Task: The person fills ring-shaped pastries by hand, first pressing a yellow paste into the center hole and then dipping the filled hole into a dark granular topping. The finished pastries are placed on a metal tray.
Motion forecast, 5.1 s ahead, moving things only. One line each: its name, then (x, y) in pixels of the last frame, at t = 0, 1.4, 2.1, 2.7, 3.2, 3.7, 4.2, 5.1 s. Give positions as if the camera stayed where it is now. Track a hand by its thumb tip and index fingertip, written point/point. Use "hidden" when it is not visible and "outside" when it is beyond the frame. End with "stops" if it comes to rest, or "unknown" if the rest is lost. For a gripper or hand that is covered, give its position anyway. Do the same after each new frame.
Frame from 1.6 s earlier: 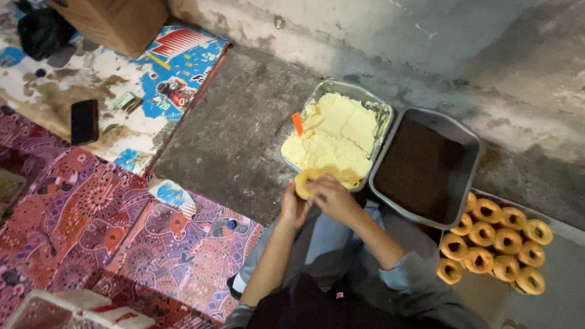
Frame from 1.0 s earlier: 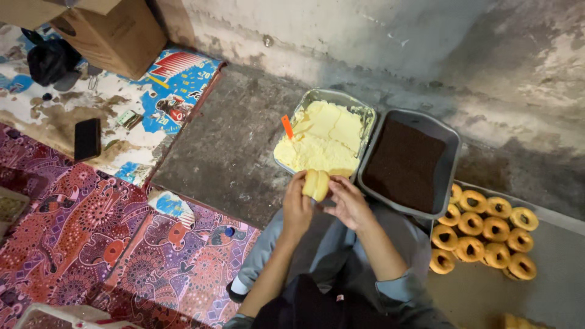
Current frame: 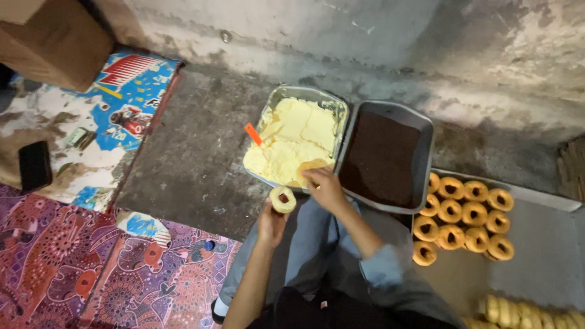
ring-shaped pastry: (311, 171) (423, 190) (457, 257) (452, 260) stops
ring-shaped pastry: (282, 199) (409, 187) hidden hidden hidden hidden hidden hidden
ring-shaped pastry: hidden hidden hidden hidden (355, 213) (313, 158) (305, 169) (309, 190)
ring-shaped pastry: hidden hidden hidden hidden (332, 226) (280, 202) (278, 198) (292, 197)
left hand: (268, 198)/(281, 190) (399, 176)/(397, 179) (326, 216)/(320, 202) (324, 220)/(319, 209) (322, 216)/(330, 210) (266, 197)/(279, 192) (263, 192)/(276, 186) (279, 194)/(294, 188)
right hand: (307, 185)/(305, 177) (429, 194)/(427, 189) (459, 251)/(466, 261) (488, 268)/(494, 267) (357, 210)/(360, 200) (306, 166)/(304, 158) (301, 177)/(298, 171) (312, 200)/(308, 192)

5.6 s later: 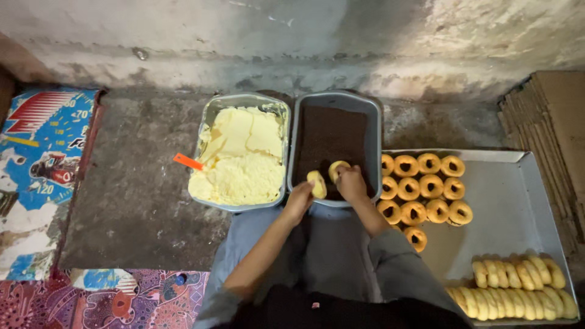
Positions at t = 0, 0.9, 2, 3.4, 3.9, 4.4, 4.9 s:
ring-shaped pastry: (339, 171) (331, 166) (440, 231) stops
ring-shaped pastry: (316, 185) (328, 176) hidden hidden hidden hidden hidden
ring-shaped pastry: hidden hidden hidden (249, 194) (239, 205) (243, 195) (294, 187)
ring-shaped pastry: hidden hidden hidden (236, 223) (236, 219) (237, 223) (273, 212)
left hand: (313, 183)/(319, 186) (323, 168)/(333, 167) (331, 184)/(325, 173) (219, 221)/(233, 211) (217, 225)/(231, 211) (221, 224)/(232, 212) (259, 210)/(270, 202)
right hand: (340, 176)/(337, 172) (343, 170)/(356, 158) (498, 255)/(513, 262) (251, 205)/(245, 196) (248, 214)/(239, 206) (249, 207)/(242, 203) (300, 191)/(297, 184)

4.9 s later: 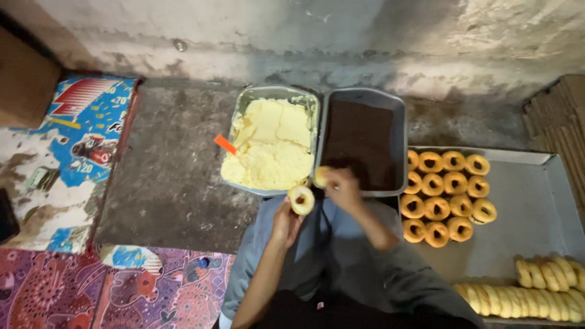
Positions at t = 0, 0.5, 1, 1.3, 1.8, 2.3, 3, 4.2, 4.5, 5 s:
ring-shaped pastry: (324, 176) (383, 172) (361, 154) (392, 165) (498, 240) (482, 237) stops
ring-shaped pastry: (301, 200) (346, 172) (357, 162) (386, 173) hidden hidden hidden hidden hidden hidden
ring-shaped pastry: hidden hidden hidden hidden hidden hidden (536, 243) (276, 176) (256, 194) (259, 189)
ring-shaped pastry: hidden hidden hidden hidden hidden hidden (517, 236) (256, 206) (254, 206) (259, 206)
left hand: (288, 197)/(298, 190) (344, 170)/(345, 168) (347, 160)/(356, 155) (368, 167)/(367, 163) (357, 163)/(353, 155) (330, 176)/(322, 165) (270, 184)/(255, 166) (244, 209)/(252, 199) stops
right hand: (329, 180)/(327, 173) (398, 171)/(393, 165) (367, 163)/(365, 155) (405, 170)/(398, 163) (509, 237)/(508, 237) (542, 265)/(547, 271) (505, 239)/(514, 230) (277, 186)/(270, 182) (261, 208)/(256, 204) (262, 201)/(256, 196)

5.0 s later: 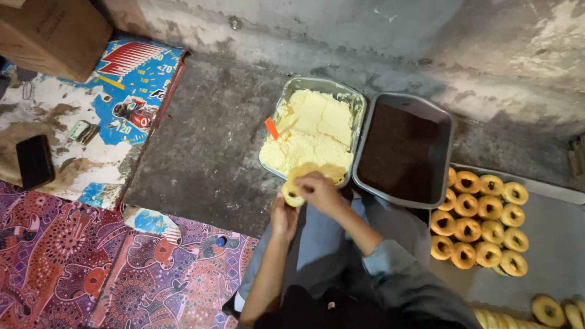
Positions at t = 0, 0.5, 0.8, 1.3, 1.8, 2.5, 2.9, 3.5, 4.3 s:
ring-shaped pastry: (303, 176) (341, 181) (397, 166) (410, 163) (412, 165) (550, 210) (534, 200) stops
ring-shaped pastry: (293, 194) (331, 191) (375, 178) (389, 164) (411, 167) hidden hidden hidden hidden
left hand: (279, 194)/(290, 186) (320, 188)/(329, 181) (370, 175)/(371, 178) (381, 160)/(385, 162) (403, 163)/(409, 162) (366, 167)/(362, 159) (365, 170)/(362, 162) (397, 205)/(402, 209) (415, 226)/(411, 215)
right hand: (302, 189)/(298, 183) (351, 190)/(348, 182) (399, 167)/(399, 161) (429, 165)/(428, 158) (434, 169)/(431, 163) (566, 203)/(563, 203) (557, 208)/(553, 213) outside (450, 232)/(444, 219)

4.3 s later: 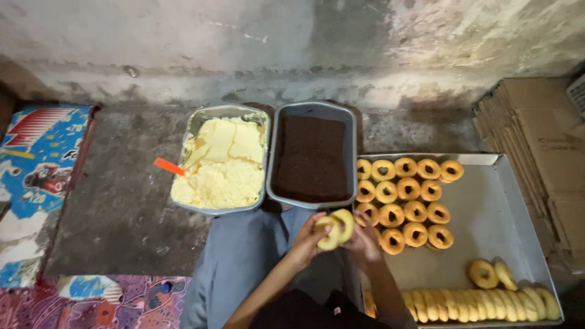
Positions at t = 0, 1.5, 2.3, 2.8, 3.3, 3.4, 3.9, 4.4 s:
ring-shaped pastry: (343, 225) (228, 191) (225, 193) (288, 175) (326, 176) (327, 175) (319, 159) (456, 194)
ring-shaped pastry: (327, 233) (207, 226) (215, 224) (264, 198) (304, 155) (300, 151) (313, 165) hidden
left hand: (324, 229)/(322, 219) (188, 229)/(203, 216) (197, 226)/(212, 215) (251, 196)/(263, 191) (304, 157)/(300, 147) (297, 154)/(297, 154) (306, 165)/(315, 160) (298, 182)/(281, 165)
right hand: (359, 227)/(355, 215) (218, 205)/(215, 200) (219, 208)/(214, 204) (289, 177)/(287, 173) (337, 176)/(331, 168) (336, 174)/(332, 165) (329, 158)/(335, 148) (461, 194)/(467, 194)

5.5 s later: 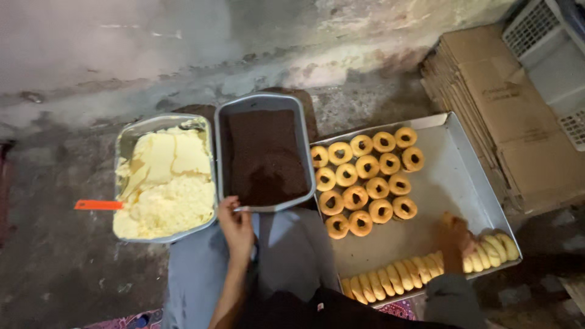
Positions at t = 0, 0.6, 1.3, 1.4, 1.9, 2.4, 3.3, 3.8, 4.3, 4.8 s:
ring-shaped pastry: (448, 225) (271, 226) (188, 202) (181, 217) (178, 226) (179, 222) (190, 224) (240, 192) (289, 167) (265, 163)
ring-shaped pastry: hidden (253, 252) (166, 265) (166, 264) (166, 260) (165, 257) (184, 251) (236, 219) (254, 161) (255, 173)
left hand: (246, 210)/(237, 202) (238, 236)/(249, 234) (145, 271)/(159, 258) (146, 270)/(160, 255) (145, 265)/(159, 249) (145, 265)/(161, 249) (162, 253)/(179, 241) (218, 219)/(233, 211) (255, 162)/(250, 153) (250, 170)/(261, 164)
right hand: (442, 211)/(459, 211) (278, 228)/(271, 221) (176, 220)/(164, 217) (168, 236)/(161, 230) (163, 253)/(156, 247) (159, 246)/(155, 238) (181, 252)/(166, 246) (236, 203)/(229, 195) (296, 164)/(293, 163) (263, 172)/(258, 160)

